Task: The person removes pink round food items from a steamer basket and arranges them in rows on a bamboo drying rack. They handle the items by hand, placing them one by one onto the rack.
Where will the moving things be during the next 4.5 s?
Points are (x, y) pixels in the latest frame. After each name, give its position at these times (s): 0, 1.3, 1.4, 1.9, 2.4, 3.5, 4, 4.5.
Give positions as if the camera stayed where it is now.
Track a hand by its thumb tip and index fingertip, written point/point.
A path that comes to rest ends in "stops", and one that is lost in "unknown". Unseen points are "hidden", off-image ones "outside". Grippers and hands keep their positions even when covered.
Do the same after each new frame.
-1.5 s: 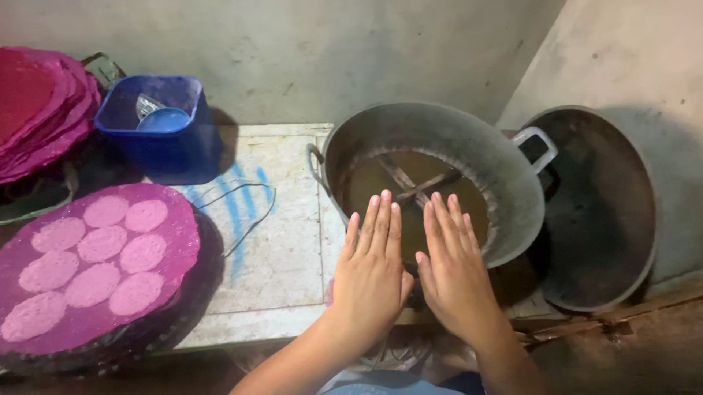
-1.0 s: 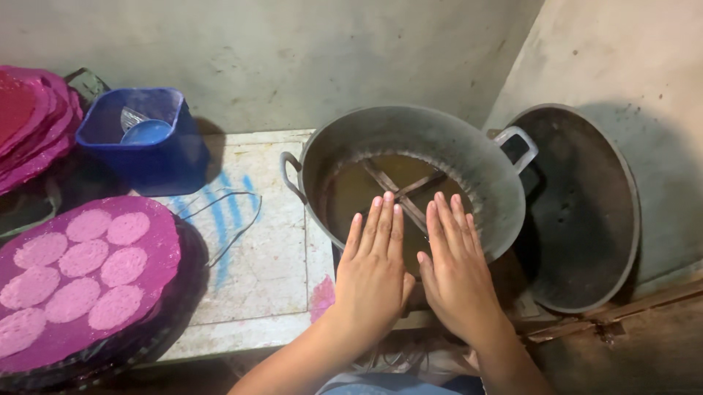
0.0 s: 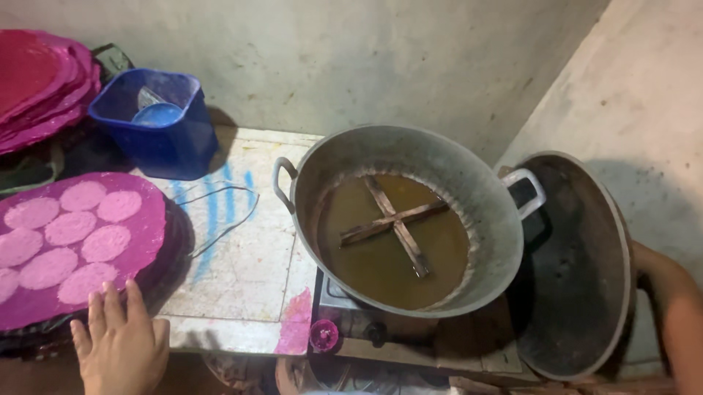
large metal wok lid: (571, 263) (401, 252) (389, 256) (387, 258) (370, 213) stops
pink plastic sheet with nine rounds: (68, 247) (68, 247) (68, 247) (68, 247) (68, 247) outside outside outside
left hand: (159, 320)/(126, 282) (195, 369)/(197, 321) (197, 383)/(202, 337) (213, 392)/(222, 348) outside/(5, 378) outside outside outside
right hand: (590, 238)/(586, 229) (376, 203)/(367, 187) (356, 212)/(350, 198) (352, 220)/(345, 204) (188, 293)/(176, 271) unknown

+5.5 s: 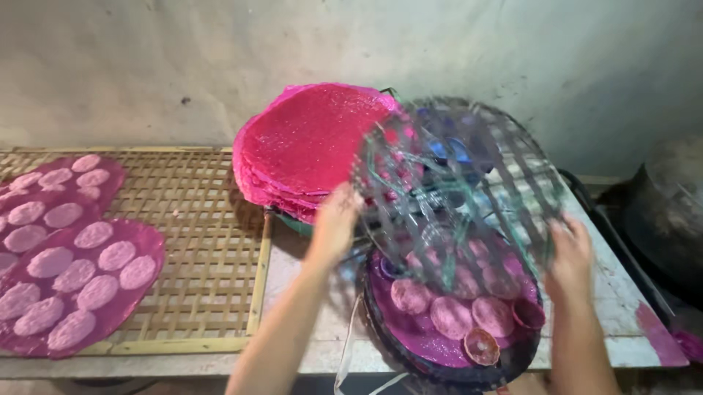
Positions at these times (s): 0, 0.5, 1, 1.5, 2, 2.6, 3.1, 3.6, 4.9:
pink plastic sheet with eight rounds: (450, 309) (450, 309) (450, 309) (450, 309) (450, 309) (466, 283) (469, 277) (108, 273) (117, 280)
woven steamer tray with green string: (456, 197) (339, 129) stops
black woven steamer tray with blue rim: (450, 368) (450, 368) (450, 368) (450, 368) (450, 368) (450, 368) (450, 368) (450, 368) (474, 199)
small purple cup: (389, 267) (389, 267) (402, 250) (497, 320) (457, 132) hidden hidden hidden hidden
small brownish cup: (481, 347) (481, 347) (481, 347) (494, 333) (450, 143) (449, 151) hidden hidden hidden
small dark maroon cup: (528, 314) (522, 306) (516, 299) (543, 264) (485, 132) hidden hidden hidden hidden
left hand: (356, 200)/(356, 192) (362, 229)/(358, 211) (413, 273)/(411, 241) (485, 337)/(497, 311) (467, 180)/(456, 158) (390, 250)/(387, 244) (384, 246)/(380, 242) outside (362, 205)/(350, 188)
right hand: (551, 227)/(550, 218) (440, 203)/(457, 184) (502, 305)/(513, 275) (530, 270)/(534, 248) (517, 158)/(529, 148) (525, 268)/(527, 265) (529, 224)/(532, 222) (205, 198)/(203, 189) (582, 226)/(588, 211)

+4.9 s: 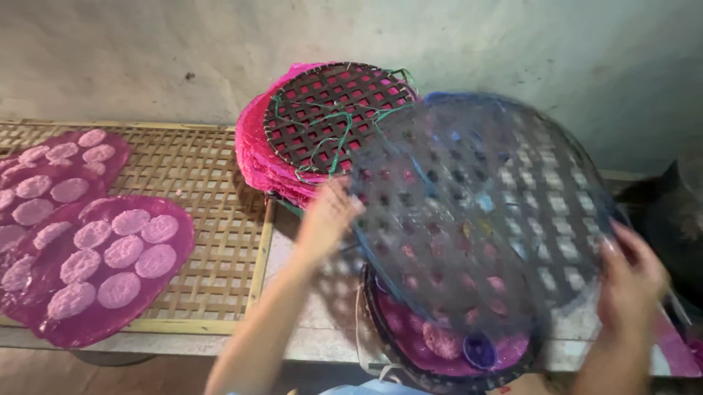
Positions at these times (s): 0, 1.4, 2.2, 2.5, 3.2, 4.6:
pink plastic sheet with eight rounds: (445, 335) (445, 335) (468, 294) (483, 299) (178, 236) (168, 247)
black woven steamer tray with blue rim: (481, 214) (345, 119) stops
dark woven steamer tray: (450, 379) (450, 379) (450, 379) (450, 379) (450, 379) (460, 167)
small purple cup: (479, 350) (492, 152) hidden hidden hidden hidden
small yellow cup: hidden (522, 178) (484, 141) stops
left hand: (359, 212)/(347, 192) (507, 172)/(492, 131) (400, 269)/(398, 265) (419, 274)/(419, 263) (38, 253)/(39, 247) (347, 169)/(341, 151)
right hand: (600, 250)/(609, 233) (523, 187)/(530, 158) (537, 278)/(537, 277) (549, 270)/(550, 267) (227, 184)/(228, 175) (579, 210)/(580, 191)

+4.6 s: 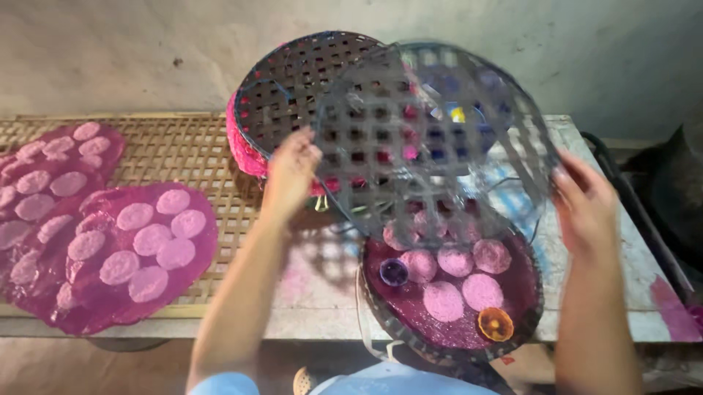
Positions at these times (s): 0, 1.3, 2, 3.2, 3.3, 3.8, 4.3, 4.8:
dark red plastic sheet with rounds: (456, 280) (456, 280) (456, 280) (457, 269) (461, 270) (320, 280) (141, 248) (160, 239)
dark woven steamer tray: (434, 143) (331, 83) stops
dark woven steamer tray with striped rim: (453, 294) (453, 294) (453, 294) (453, 294) (453, 294) (453, 294) (453, 294) (445, 269)
small purple cup: (393, 271) (460, 148) hidden hidden hidden hidden hidden hidden
small orange cup: (495, 324) (508, 173) hidden hidden hidden hidden hidden hidden
left hand: (319, 151)/(313, 133) (474, 171)/(452, 125) (418, 230)/(419, 221) (400, 258)/(397, 240) (401, 258)/(396, 237) (202, 284)/(200, 260) (159, 266)/(160, 249) (370, 258)/(364, 246)
right hand: (559, 180)/(561, 160) (494, 192)/(520, 170) (464, 266)/(467, 240) (517, 241)/(522, 237) (522, 234)/(524, 232) (348, 212)/(349, 212) (342, 228)/(341, 215) (537, 294)/(542, 292)

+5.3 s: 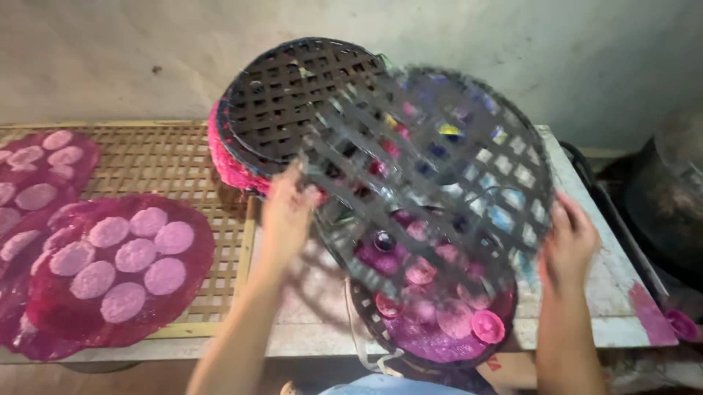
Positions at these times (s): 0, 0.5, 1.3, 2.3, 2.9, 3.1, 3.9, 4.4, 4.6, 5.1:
pink plastic sheet with six rounds: (439, 307) (439, 307) (439, 307) (441, 279) (437, 285) (440, 281) (184, 276) (142, 256) stops
dark woven steamer tray with striped rim: (428, 181) (310, 97) stops
black woven tray with string handles: (434, 302) (434, 302) (434, 302) (434, 302) (434, 302) (434, 302) (434, 302) (418, 278) (421, 281) (463, 284)
small purple cup: (383, 240) (383, 240) (498, 322) (491, 221) (428, 113) stops
small red-pink cup: (388, 304) (388, 304) (413, 251) (456, 105) hidden hidden hidden hidden hidden hidden
small pink cup: (488, 326) (488, 326) (484, 321) (478, 226) (427, 128) stops
left hand: (310, 199)/(302, 167) (373, 267)/(376, 242) (426, 268)/(415, 231) (401, 257)/(394, 239) (390, 282)/(385, 256) (394, 280)/(389, 255) (12, 292)/(8, 275) (257, 285)/(274, 282) (340, 292)/(334, 272) (390, 306)/(386, 271)
right hand: (557, 208)/(556, 194) (439, 222)/(461, 200) (484, 333)/(492, 298) (490, 222)/(489, 210) (490, 261)/(494, 253) (493, 269)/(497, 265) (195, 220)/(194, 216) (481, 295)/(503, 293) (481, 324)/(486, 336) (512, 309)/(510, 311)

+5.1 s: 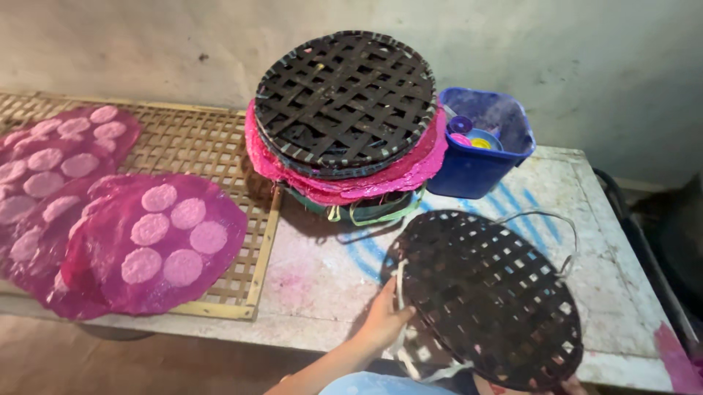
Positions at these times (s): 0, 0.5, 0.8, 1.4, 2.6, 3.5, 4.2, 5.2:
pink plastic sheet with six rounds: (167, 239) (167, 239) (167, 239) (167, 239) (167, 239) (159, 222) (158, 216) (128, 212)
black woven tray with string handles: (489, 298) (524, 225) (341, 69) (331, 88) stops
green basin stacked with pink sheets: (349, 189) (349, 189) (349, 189) (335, 204) (433, 169) stops
pink round cracker: (209, 237) (209, 237) (209, 237) (209, 237) (209, 237) (209, 237) (209, 237) (277, 122)
left hand: (412, 311)/(411, 275) (398, 287)/(385, 250) (227, 187)/(231, 177) (242, 114)/(263, 119) (268, 210)/(264, 198) (42, 219)/(36, 225) outside (75, 195)/(80, 183)
right hand: (535, 332)/(533, 334) (591, 289)/(589, 274) (427, 136)/(429, 132) (511, 152)/(531, 160) (446, 213)/(451, 207) (199, 207)/(209, 194) (151, 176)/(163, 166) (238, 103)/(242, 100)

